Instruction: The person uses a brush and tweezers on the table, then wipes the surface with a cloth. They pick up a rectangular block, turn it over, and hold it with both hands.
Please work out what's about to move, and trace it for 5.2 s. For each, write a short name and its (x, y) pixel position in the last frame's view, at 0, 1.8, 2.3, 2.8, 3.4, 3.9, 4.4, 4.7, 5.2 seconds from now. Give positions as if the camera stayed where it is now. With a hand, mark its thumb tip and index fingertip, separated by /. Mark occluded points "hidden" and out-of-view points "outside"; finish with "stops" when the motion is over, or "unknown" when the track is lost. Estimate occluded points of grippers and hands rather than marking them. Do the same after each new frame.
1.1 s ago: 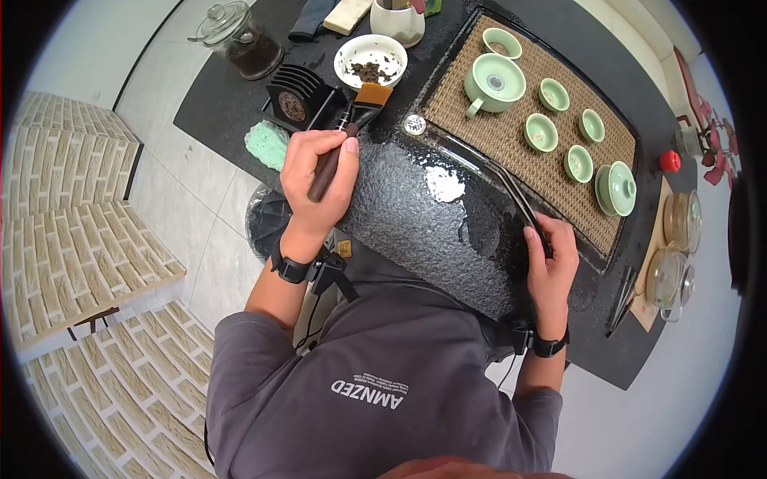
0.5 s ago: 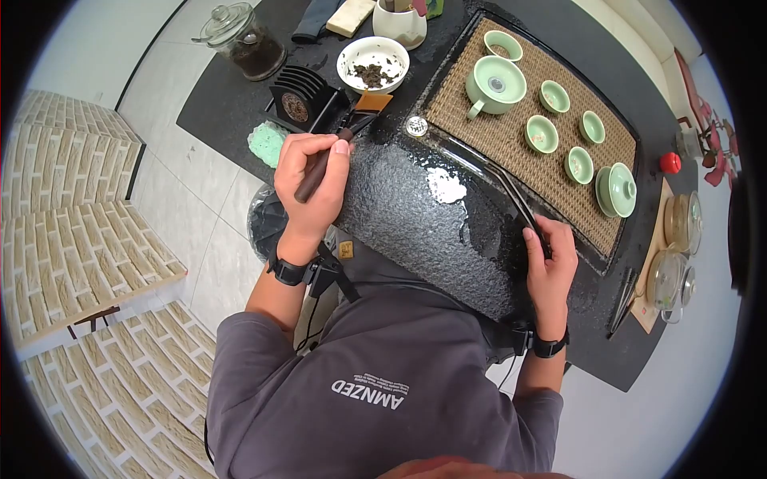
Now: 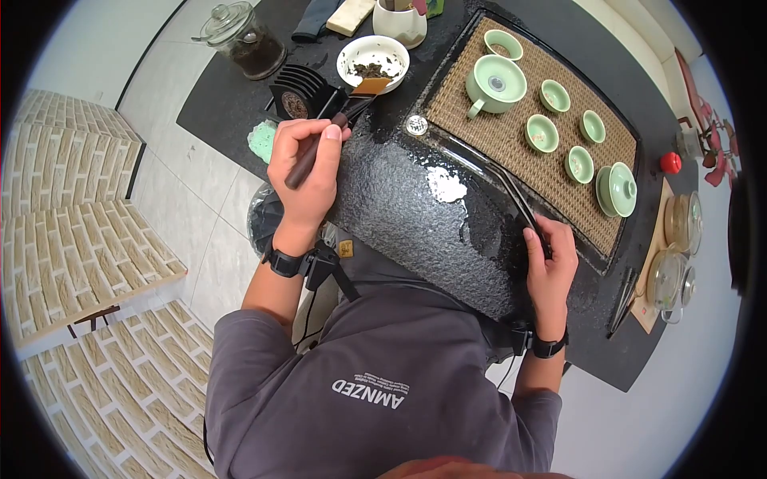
flat brush with dark wooden handle: (334, 126) (356, 141) (360, 140) (357, 131) (359, 129) (359, 127) (352, 130) (362, 134) (378, 84)
left hand: (334, 134)/(328, 128) (360, 148)/(353, 141) (364, 147)/(358, 139) (358, 142)/(353, 133) (361, 140)/(357, 129) (360, 141)/(363, 126) (354, 145)/(357, 128) (362, 149)/(363, 132) (372, 76)/(379, 72)

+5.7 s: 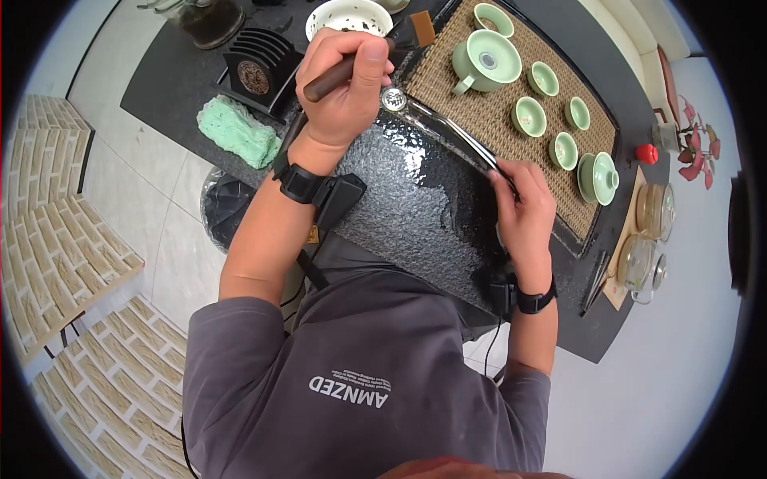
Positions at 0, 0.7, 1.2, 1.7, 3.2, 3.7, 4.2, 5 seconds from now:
flat brush with dark wooden handle: (374, 56) (365, 57) (363, 56) (360, 56) (314, 53) (319, 50) stops
bent-tip metal tea tweezers: (483, 156) (444, 129) (445, 128) (440, 127) (441, 75) (443, 75) (447, 76) (442, 90)
left hand: (377, 46)/(377, 45) (372, 42)/(373, 44) (368, 43)/(373, 44) (373, 37)/(373, 43) (314, 51)/(307, 38) (323, 47)/(314, 38) stops
right hand: (497, 174)/(502, 164) (463, 147)/(466, 134) (466, 145)/(469, 133) (461, 145)/(464, 133) (451, 97)/(461, 85) (452, 100)/(462, 87) (454, 101)/(465, 88) (454, 112)/(461, 98)

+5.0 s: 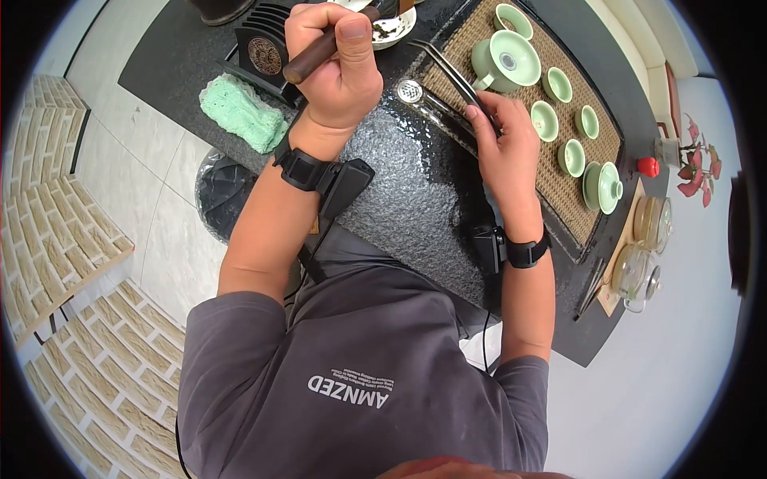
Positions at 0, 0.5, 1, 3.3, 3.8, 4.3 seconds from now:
bent-tip metal tea tweezers: (463, 86) (478, 133) (471, 131) (461, 111) (463, 102) (467, 101)
right hand: (473, 109)/(481, 97) (496, 151)/(502, 139) (490, 152)/(495, 139) (478, 128)/(483, 118) (479, 121)/(486, 112) (480, 118)/(485, 109)

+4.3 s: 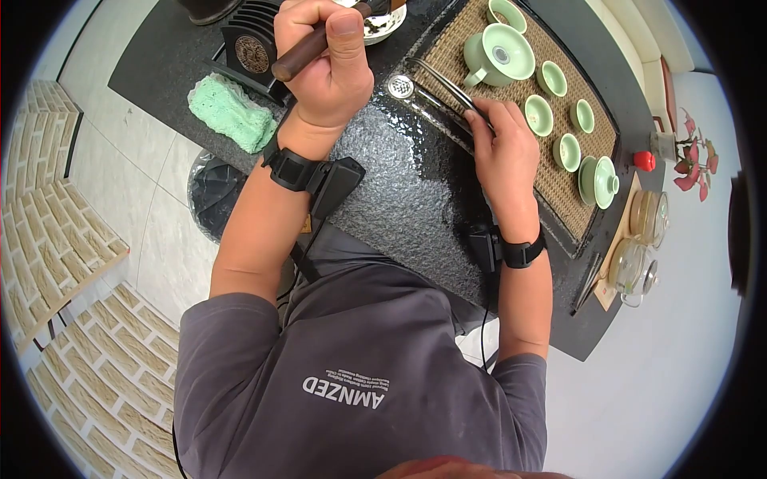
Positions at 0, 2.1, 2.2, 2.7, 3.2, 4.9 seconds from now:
bent-tip metal tea tweezers: (459, 96) (451, 64) (451, 63) (454, 63) (456, 60) (448, 67)
right hand: (473, 113)/(478, 104) (460, 89)/(471, 77) (462, 89)/(473, 77) (466, 86)/(473, 74) (466, 84)/(475, 72) (457, 91)/(467, 79)

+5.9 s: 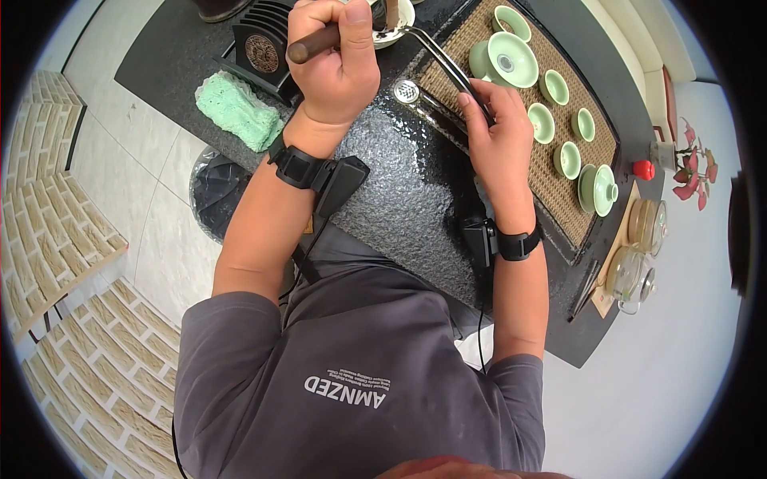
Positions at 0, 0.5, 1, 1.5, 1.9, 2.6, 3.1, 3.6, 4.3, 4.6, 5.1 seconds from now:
flat brush with dark wooden handle: (350, 29) (348, 29) (349, 29) (353, 30) (354, 28) (383, 35) (177, 26) (204, 63) (205, 47) (184, 50) (568, 283)
bent-tip metal tea tweezers: (455, 74) (461, 79) (466, 83) (469, 130) (467, 127) (584, 293) (593, 300) (595, 296) (591, 303) (609, 311) (621, 334)
left hand: (359, 14)/(341, 13) (355, 13)/(338, 13) (359, 19)/(340, 14) (364, 20)/(347, 14) (368, 21)/(348, 16) (388, 21)/(374, 17) (151, 34)/(152, 29) (197, 78)/(192, 68) (200, 64)/(192, 63) (195, 51)/(195, 46) (563, 295)/(554, 290)

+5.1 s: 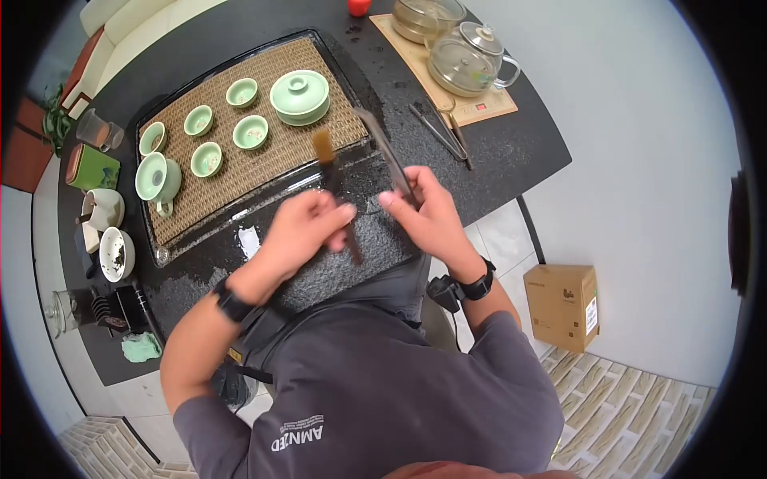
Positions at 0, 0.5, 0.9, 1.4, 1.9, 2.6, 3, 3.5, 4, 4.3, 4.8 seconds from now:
flat brush with dark wooden handle: (338, 198) (426, 154) (437, 146) (429, 154) stops
bent-tip metal tea tweezers: (392, 159) (439, 148) (438, 145) (487, 139) (490, 144) (478, 150) (469, 162) stops
dark gray folded cloth: (83, 249) (83, 249) (83, 249) (83, 249) (83, 236) (60, 234) (38, 254) (192, 324) (230, 330) (408, 257) (527, 201)
cream rectangular block: (91, 236) (91, 236) (91, 236) (91, 236) (91, 236) (91, 236) (91, 236) (91, 236) (91, 236) (91, 236) (74, 231)
left hand: (348, 209)/(333, 221) (418, 179)/(415, 188) (297, 242)/(302, 240) (55, 260)/(59, 258) (80, 249)/(77, 250) (56, 246)/(54, 245) (25, 265)/(25, 260) (177, 331)/(176, 319) (175, 331)/(178, 319) (82, 224)/(77, 223) (77, 234)/(70, 229)
right hand: (392, 190)/(400, 179) (434, 175)/(442, 163) (438, 163)/(450, 154) (490, 152)/(499, 148) (506, 166)/(514, 160) (487, 173)/(493, 165) (418, 174)/(418, 158) (204, 321)/(183, 289) (237, 322)/(230, 305) (438, 266)/(434, 240) (558, 195)/(552, 186)

